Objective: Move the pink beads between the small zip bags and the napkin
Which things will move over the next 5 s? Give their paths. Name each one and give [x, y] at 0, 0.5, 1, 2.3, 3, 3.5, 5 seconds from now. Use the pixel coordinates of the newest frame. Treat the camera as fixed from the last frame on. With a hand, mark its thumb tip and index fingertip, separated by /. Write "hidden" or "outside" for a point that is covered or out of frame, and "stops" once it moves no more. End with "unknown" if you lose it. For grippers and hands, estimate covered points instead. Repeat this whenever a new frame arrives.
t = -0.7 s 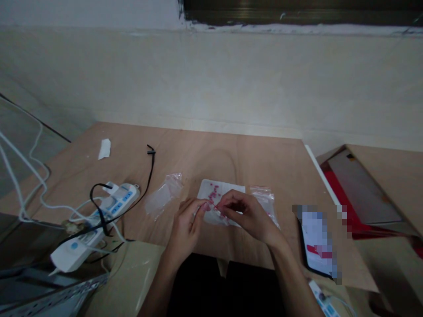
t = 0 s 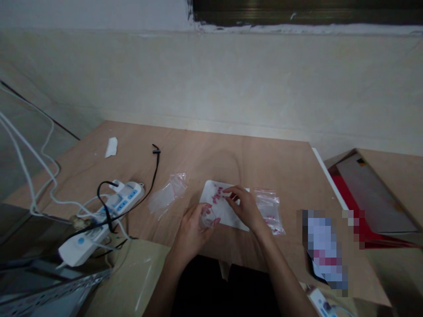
small clear zip bag: [208, 219] [197, 218] [198, 221] [227, 217] [232, 223] [234, 229] [234, 229]
left hand: [214, 219]/[212, 209] [207, 219]/[205, 210] [208, 219]/[205, 211] [218, 207]/[217, 211] [228, 216]/[228, 220] [232, 221]/[231, 225] [231, 222]/[228, 223]
right hand: [223, 198]/[218, 196] [220, 197]/[215, 198] [222, 197]/[215, 200] [233, 208]/[234, 199] [232, 215]/[231, 217] [231, 221]/[230, 225] [231, 218]/[229, 222]

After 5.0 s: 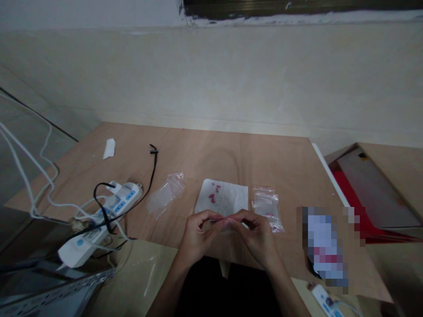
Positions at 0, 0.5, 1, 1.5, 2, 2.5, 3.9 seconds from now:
small clear zip bag: [226, 230] [226, 233] [266, 206] [261, 206] stops
small clear zip bag: hidden hidden hidden [179, 187] [184, 202] [204, 222] [226, 230]
right hand: [228, 218]/[226, 221] [238, 220]/[231, 222] [279, 194]/[277, 192] [216, 199]/[212, 198] [217, 198]/[211, 198] [220, 198]/[214, 198] [235, 221]/[233, 215]

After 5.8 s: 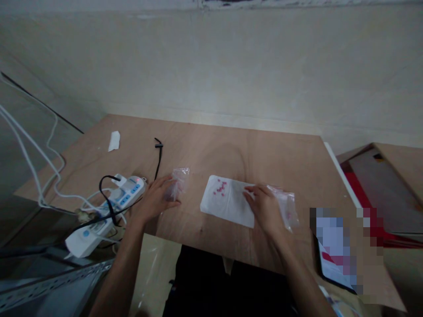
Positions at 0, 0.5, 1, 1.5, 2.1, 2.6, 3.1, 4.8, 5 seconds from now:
small clear zip bag: [172, 190] [166, 207] [175, 212] [220, 213] [238, 232] [237, 235] [232, 234] [278, 207] [278, 207]
left hand: [178, 201]/[176, 182] [184, 212]/[174, 191] [193, 221]/[184, 198] [233, 224]/[219, 197] [250, 243]/[236, 214] [231, 226]/[232, 228] [224, 224]/[225, 231] [184, 183]/[175, 178] [186, 183]/[174, 174]
right hand: [247, 191]/[245, 189] [222, 192]/[218, 193] [218, 190]/[214, 193] [221, 211]/[214, 210] [248, 232]/[246, 238] [253, 234]/[244, 233] [242, 228]/[243, 208] [236, 187]/[229, 183] [227, 183]/[219, 183]

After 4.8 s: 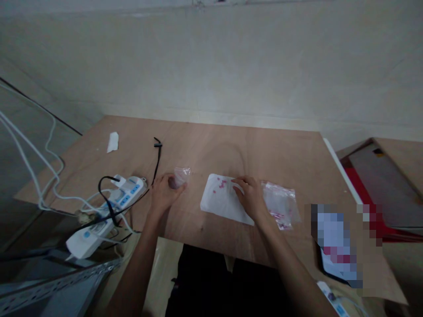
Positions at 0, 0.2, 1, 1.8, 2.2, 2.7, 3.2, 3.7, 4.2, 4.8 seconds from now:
small clear zip bag: [176, 181] [178, 179] [185, 186] [232, 205] [252, 218] [251, 221] [237, 212] [234, 212] [228, 203] [234, 222]
pinch of pink beads: [223, 183] [222, 183] [215, 178] [231, 200] [232, 203] [233, 207] [235, 211] [232, 217] hidden hidden
left hand: [183, 183]/[174, 177] [185, 182]/[174, 174] [195, 188]/[184, 171] [243, 209]/[233, 198] [255, 220]/[249, 209] [255, 223]/[244, 210] [248, 216]/[235, 198] [230, 202]/[231, 202] [219, 194]/[221, 197] [232, 214]/[231, 215]
right hand: [236, 185]/[229, 181] [227, 182]/[219, 181] [214, 179]/[210, 179] [234, 207]/[224, 207] [252, 225]/[240, 219] [249, 229]/[237, 229] [255, 211]/[245, 211] [249, 209]/[239, 209] [234, 198]/[240, 189] [236, 212]/[238, 217]

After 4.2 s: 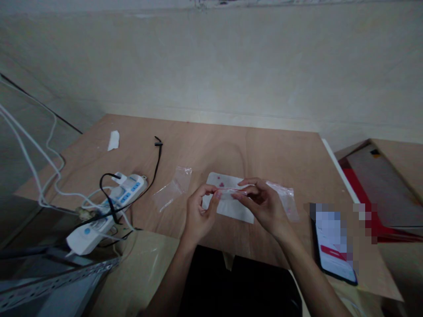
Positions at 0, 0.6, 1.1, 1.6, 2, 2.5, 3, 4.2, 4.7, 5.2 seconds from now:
small clear zip bag: [228, 197] [234, 216] [240, 222] [274, 208] [275, 203] [281, 200] stops
small clear zip bag: [167, 196] [167, 196] [167, 196] [174, 192] [173, 188] [191, 201] [194, 201] [227, 204] [234, 203] [239, 212]
pinch of pink beads: [221, 185] [221, 185] [221, 185] [221, 185] [221, 185] [221, 184] [222, 183] [226, 212] [238, 213] [244, 223]
left hand: [219, 191]/[220, 194] [231, 211]/[230, 211] [235, 219]/[238, 222] [191, 194]/[184, 184] [182, 192]/[173, 180] [200, 202]/[193, 189] [204, 203]/[196, 188] [220, 197]/[218, 200] [229, 193]/[227, 195] [236, 199]/[234, 200]
right hand: [234, 195]/[239, 186] [235, 208]/[237, 213] [245, 216]/[241, 219] [278, 195]/[282, 188] [281, 183]/[281, 177] [222, 184]/[217, 185] [224, 184]/[218, 184] [234, 199]/[232, 180] [235, 197]/[235, 198] [238, 202]/[241, 206]

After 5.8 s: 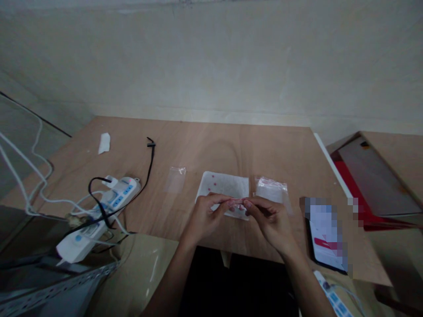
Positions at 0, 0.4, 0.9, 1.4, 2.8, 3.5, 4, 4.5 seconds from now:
small clear zip bag: [237, 209] [269, 196] [265, 196] stops
small clear zip bag: [175, 179] [177, 174] [180, 180] [184, 192] [193, 190] [197, 185] [204, 187] [204, 193]
pinch of pink beads: [258, 217] [269, 215] hidden hidden hidden hidden hidden hidden
pinch of pink beads: [213, 185] [213, 185] [213, 185] [208, 187] [226, 171] [200, 180] [203, 185] hidden
left hand: [234, 202]/[239, 207] [187, 170]/[168, 166] [188, 178]/[175, 169] [194, 192]/[183, 178] [203, 193]/[189, 175] [206, 190]/[198, 177] [217, 194]/[201, 182] [211, 192]/[203, 183]
right hand: [242, 202]/[235, 203] [277, 181]/[276, 177] [218, 183]/[212, 182] [209, 189]/[206, 191] [224, 172]/[222, 171] [201, 182]/[199, 181] [206, 191]/[205, 188] [216, 185]/[213, 188]

